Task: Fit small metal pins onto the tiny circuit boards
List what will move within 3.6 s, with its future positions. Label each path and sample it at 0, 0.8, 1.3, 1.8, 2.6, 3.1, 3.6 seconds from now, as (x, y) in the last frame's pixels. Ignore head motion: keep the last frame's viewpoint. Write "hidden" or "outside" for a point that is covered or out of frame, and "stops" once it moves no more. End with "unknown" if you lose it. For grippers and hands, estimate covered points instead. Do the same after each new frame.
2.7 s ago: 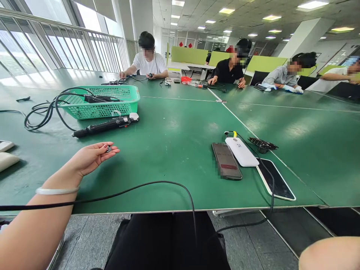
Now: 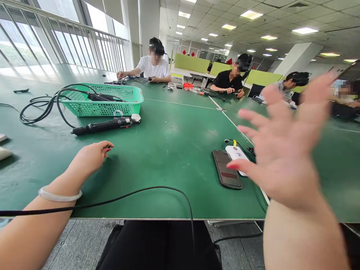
bunch of small metal parts: hidden (112, 155) (172, 158) stops

